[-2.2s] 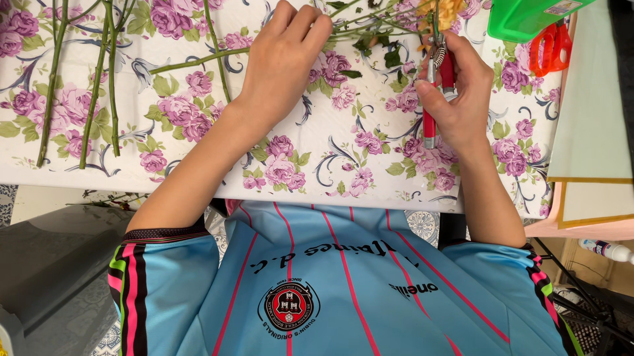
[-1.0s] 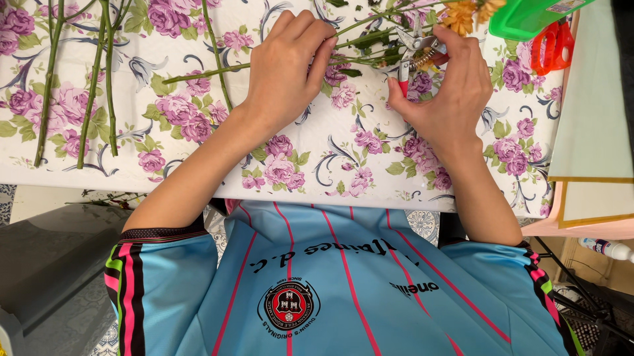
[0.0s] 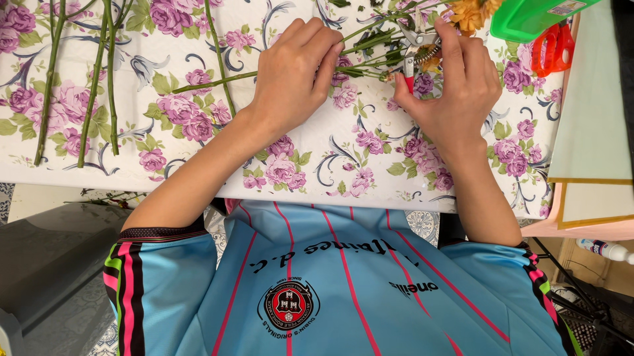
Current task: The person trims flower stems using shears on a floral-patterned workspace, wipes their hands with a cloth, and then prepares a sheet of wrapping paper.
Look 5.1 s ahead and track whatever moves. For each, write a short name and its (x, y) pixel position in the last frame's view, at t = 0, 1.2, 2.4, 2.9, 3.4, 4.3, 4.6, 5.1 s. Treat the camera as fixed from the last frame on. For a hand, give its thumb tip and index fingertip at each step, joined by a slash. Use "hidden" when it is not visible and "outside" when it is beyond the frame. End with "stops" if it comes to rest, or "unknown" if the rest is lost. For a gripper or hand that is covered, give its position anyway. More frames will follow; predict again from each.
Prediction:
orange flower stem: (325, 59) (323, 58) (309, 49) (310, 51) (304, 44) (310, 31) (307, 37) (212, 21)
red-handled pruning shears: (422, 55) (423, 55) (417, 58) (415, 59) (418, 57) (459, 85) (488, 100) (494, 110)
left hand: (336, 47)/(340, 53) (337, 48)/(340, 52) (332, 33)/(336, 35) (330, 31)/(339, 36) (326, 28)/(332, 34) (316, 16)/(319, 21) (324, 11)/(326, 1) outside
right hand: (394, 67)/(434, 17) (402, 66)/(425, 25) (390, 75)/(421, 29) (390, 74)/(418, 31) (400, 71)/(419, 34) (427, 79)/(458, 27) (453, 91)/(486, 52) (468, 102)/(505, 68)

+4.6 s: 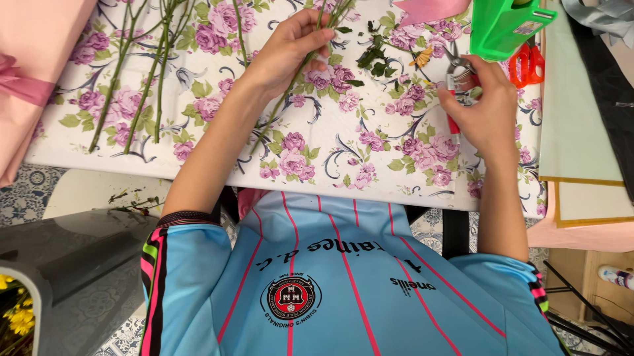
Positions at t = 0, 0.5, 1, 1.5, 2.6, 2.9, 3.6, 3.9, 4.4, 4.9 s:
orange flower stem: (317, 44) (240, 50) (197, 54) (183, 53) (215, 43) stops
red-handled pruning shears: (461, 83) (474, 100) (484, 97) (484, 107) hidden hidden (519, 111) stops
plaid cloth: hidden hidden hidden hidden outside outside (374, 80) (457, 14) (445, 26) (425, 47)
left hand: (330, 29)/(332, 23) (262, 10)/(258, 7) (217, 28)/(229, 25) (216, 33)/(213, 24) outside outside (361, 101)/(368, 74) (425, 35)/(445, 3) (427, 20)/(450, 10) (404, 55)/(417, 38)
right hand: (438, 92)/(461, 59) (455, 107)/(484, 77) (462, 104)/(494, 78) (470, 93)/(498, 77) outside outside (403, 90)/(387, 81) (482, 40)/outside (452, 51)/(457, 18) (447, 66)/(434, 47)

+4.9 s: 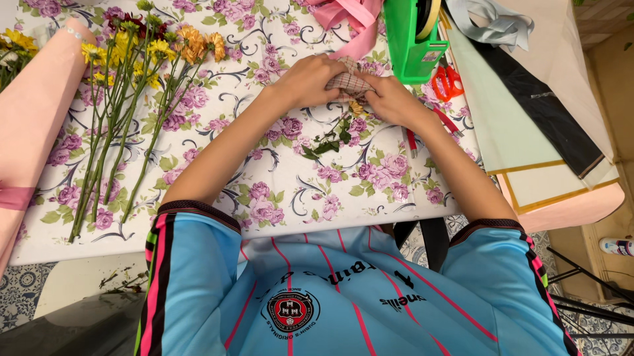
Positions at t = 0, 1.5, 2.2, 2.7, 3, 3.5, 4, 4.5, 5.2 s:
plaid cloth: (349, 81) (321, 104) (336, 80) (332, 79) (328, 85) (324, 79) (329, 81) (330, 86) (323, 81)
left hand: (333, 91)/(340, 75) (294, 98)/(288, 104) (307, 48)/(303, 46) (327, 90)/(317, 52) (300, 84)/(313, 64) (287, 62)/(303, 65) (310, 82)/(314, 68) (308, 94)/(315, 70) (273, 90)/(284, 85)
right hand: (371, 93)/(358, 80) (345, 95)/(332, 93) (356, 63)/(343, 63) (349, 61)/(338, 68) (334, 95)/(333, 75) (355, 57)/(344, 69) (343, 60)/(341, 76) (339, 82)/(333, 73) (361, 86)/(356, 80)

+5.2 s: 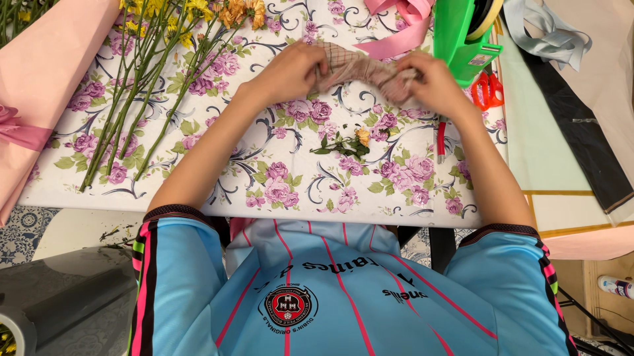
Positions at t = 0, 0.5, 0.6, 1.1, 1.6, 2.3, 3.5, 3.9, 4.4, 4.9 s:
plaid cloth: (365, 71) (373, 72) (373, 73) (371, 127) (358, 151) (352, 167) (104, 214) (90, 212) (108, 230) (115, 212)
left hand: (311, 72)/(323, 69) (328, 82)/(328, 72) (328, 83)/(328, 74) (329, 128)/(330, 122) (364, 158)/(351, 139) (327, 175)/(347, 139) unknown
right hand: (402, 83)/(399, 76) (410, 77)/(409, 72) (415, 77)/(405, 67) (419, 141)/(398, 124) (340, 182)/(368, 138) (349, 178)/(348, 158) (81, 222)/(85, 206) (89, 225)/(85, 214) (37, 234)/(70, 218) (65, 203)/(100, 207)

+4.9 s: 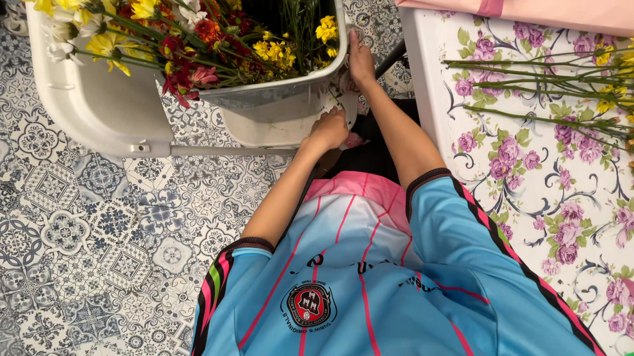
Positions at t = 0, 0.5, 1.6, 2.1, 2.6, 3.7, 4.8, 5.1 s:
plaid cloth: (348, 69) (352, 52) (552, 213) outside outside outside (541, 330) (549, 333)
left hand: (343, 125)/(342, 116) (342, 124)/(339, 119) (567, 208)/(603, 191) outside (610, 288)/outside (603, 274)/outside (511, 323)/(551, 324) (529, 334)/(569, 324)
right hand: (354, 27)/(347, 53) (368, 29)/(356, 48) (577, 230)/(544, 195) outside outside outside (509, 349)/(536, 335) (511, 334)/(515, 318)

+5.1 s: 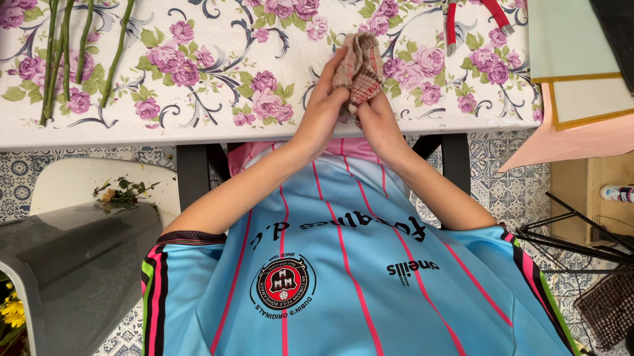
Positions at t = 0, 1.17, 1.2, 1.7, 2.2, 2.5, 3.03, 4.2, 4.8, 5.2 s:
plaid cloth: (359, 71) (131, 104) (115, 115) (44, 169) (68, 143) (67, 146) (67, 150) (151, 100) outside outside
left hand: (349, 99)/(348, 51) (109, 117)/(46, 102) (92, 131)/(35, 119) (68, 169)/(48, 163) (32, 162)/(41, 162) (26, 165)/(32, 162) (11, 168)/(19, 164) (153, 123)/(73, 82) outside outside
right hand: (359, 106)/(350, 93) (147, 86)/(127, 84) (129, 96)/(109, 96) (39, 194)/(41, 190) (57, 154)/(62, 148) (57, 151)/(62, 142) (70, 140)/(69, 138) (183, 97)/(162, 96) outside outside

